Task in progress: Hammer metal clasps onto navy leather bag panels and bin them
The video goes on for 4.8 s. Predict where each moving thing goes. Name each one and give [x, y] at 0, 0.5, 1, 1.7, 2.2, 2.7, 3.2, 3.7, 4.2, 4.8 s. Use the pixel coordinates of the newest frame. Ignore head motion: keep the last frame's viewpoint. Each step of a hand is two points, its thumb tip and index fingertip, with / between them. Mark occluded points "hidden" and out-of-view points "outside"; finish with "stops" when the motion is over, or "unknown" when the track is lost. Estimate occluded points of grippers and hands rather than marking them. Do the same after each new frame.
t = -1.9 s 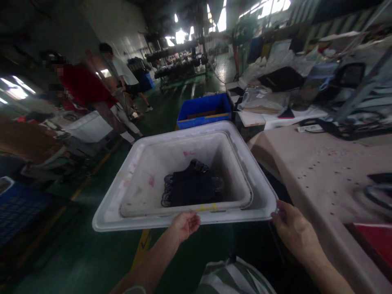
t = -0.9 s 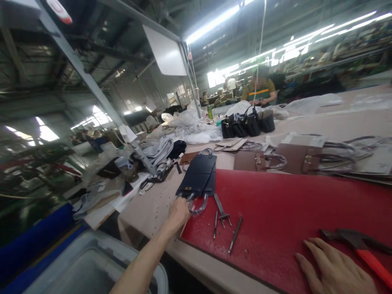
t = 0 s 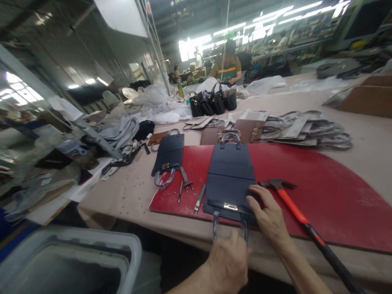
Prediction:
metal pronged punch with taped shank: [186, 178] [186, 178] [186, 178] [187, 177] [200, 186] [191, 183] [181, 179] [179, 186] [196, 201] [200, 202]
left hand: [246, 250]/[245, 249] [256, 243]/[257, 240] [229, 221]/[230, 226] [187, 178]/[185, 180] [200, 183]/[196, 183] [198, 183]/[192, 178] [188, 182]/[185, 177] [185, 189]/[185, 186] [206, 202]/[205, 199] [209, 204]/[208, 199]
right hand: [249, 196]/[249, 190] [238, 211]/[236, 200] [235, 214]/[234, 199] stops

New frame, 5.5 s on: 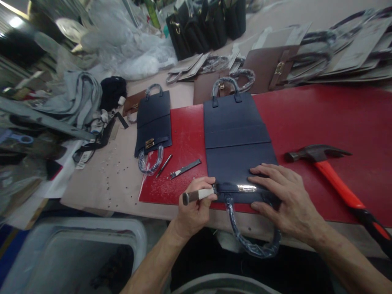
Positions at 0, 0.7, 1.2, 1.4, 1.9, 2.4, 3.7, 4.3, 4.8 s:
metal pronged punch with taped shank: [201, 194] [213, 190] [216, 185] [212, 182] [212, 184] [210, 187] [220, 179] stops
claw hammer with orange and black handle: [352, 201] [352, 201] [352, 201] [352, 201] [352, 201] [352, 201] [352, 240] hidden outside
left hand: [213, 194]/[213, 190] [219, 190]/[223, 188] [220, 191]/[224, 188] [219, 190]/[223, 187] [218, 191]/[222, 189] [218, 189]/[221, 187] [220, 189]/[225, 189] stops
right hand: [251, 200]/[250, 180] [251, 199]/[250, 181] [254, 200]/[250, 182] [255, 200]/[250, 183] [255, 200]/[251, 183] [254, 199]/[251, 182] [330, 216]/[341, 221] unknown

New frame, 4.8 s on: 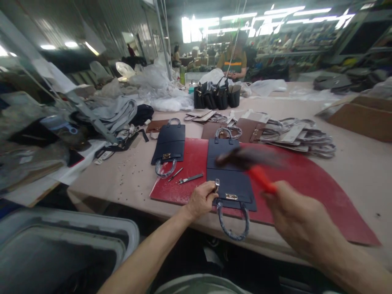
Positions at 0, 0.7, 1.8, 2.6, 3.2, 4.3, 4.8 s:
metal pronged punch with taped shank: [217, 186] [212, 187] [207, 180] [233, 191] [232, 191] [233, 192] [235, 195]
claw hammer with orange and black handle: [293, 197] [285, 206] [291, 207] stops
left hand: [215, 193]/[218, 194] [214, 194]/[217, 191] [216, 185]/[216, 184] [241, 195]/[244, 191] [240, 196]/[242, 191] [242, 197]/[243, 193] [244, 199]/[246, 195]

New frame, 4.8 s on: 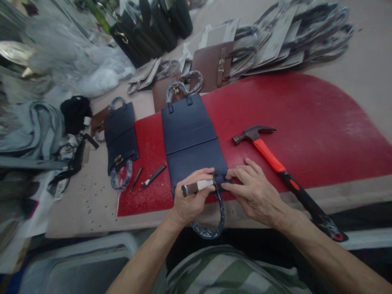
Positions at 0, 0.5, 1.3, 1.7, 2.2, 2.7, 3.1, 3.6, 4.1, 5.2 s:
metal pronged punch with taped shank: [199, 186] [201, 184] [207, 188] [212, 193] [208, 185] [211, 202] [209, 204] [209, 205] [209, 205] [205, 195]
left hand: [213, 185]/[214, 179] [213, 185]/[214, 179] [220, 187]/[220, 180] [220, 188]/[224, 184] [219, 183]/[223, 183] [219, 193]/[220, 187] [217, 194]/[219, 189] [216, 195]/[218, 189] [217, 195]/[218, 188] [214, 187]/[217, 184]
right hand: [235, 188]/[221, 187] [235, 188]/[221, 188] [236, 188]/[222, 188] [237, 188]/[223, 190] [240, 186]/[229, 190] [226, 169]/[231, 171] [222, 170]/[232, 169] [221, 169]/[231, 168] [220, 169]/[230, 167] [220, 167]/[227, 167]

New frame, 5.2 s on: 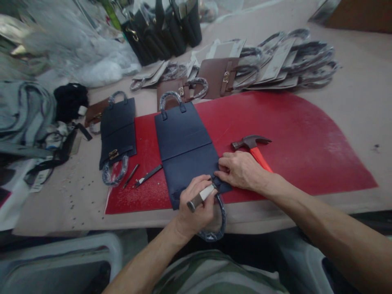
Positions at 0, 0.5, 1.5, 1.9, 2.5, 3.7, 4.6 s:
navy leather bag panel with handles: [187, 151] [187, 151] [189, 153] [188, 144] stops
metal pronged punch with taped shank: [203, 196] [205, 194] [215, 188] [197, 177] [195, 176] [208, 173] [208, 173]
claw hammer with orange and black handle: [271, 171] [271, 171] [271, 171] [271, 171] [271, 171] [330, 209] hidden
left hand: [213, 189]/[215, 187] [213, 187]/[217, 185] [220, 189]/[223, 188] [204, 181]/[206, 179] [202, 181]/[206, 179] [206, 182]/[208, 183] [206, 181]/[209, 182]
right hand: [218, 171]/[224, 171] [220, 165]/[218, 160] [229, 191]/[226, 169] [211, 188]/[216, 169] [209, 189]/[214, 171] [292, 203]/[305, 220] unknown

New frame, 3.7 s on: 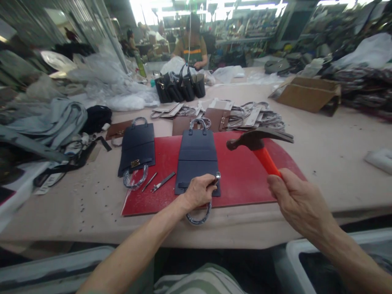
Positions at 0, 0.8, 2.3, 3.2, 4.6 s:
metal pronged punch with taped shank: [217, 178] [216, 179] [152, 176] [144, 184] [144, 184]
claw hammer with orange and black handle: [279, 181] [316, 185] [255, 179] stops
left hand: [214, 187]/[216, 187] [213, 187]/[216, 186] [160, 183]/[157, 187] [185, 187]/[187, 188] [183, 202]/[191, 198]
right hand: [265, 179]/[272, 191] [290, 185]/[292, 200] [219, 193]/[215, 181] [213, 191]/[207, 185] [210, 200]/[210, 197]

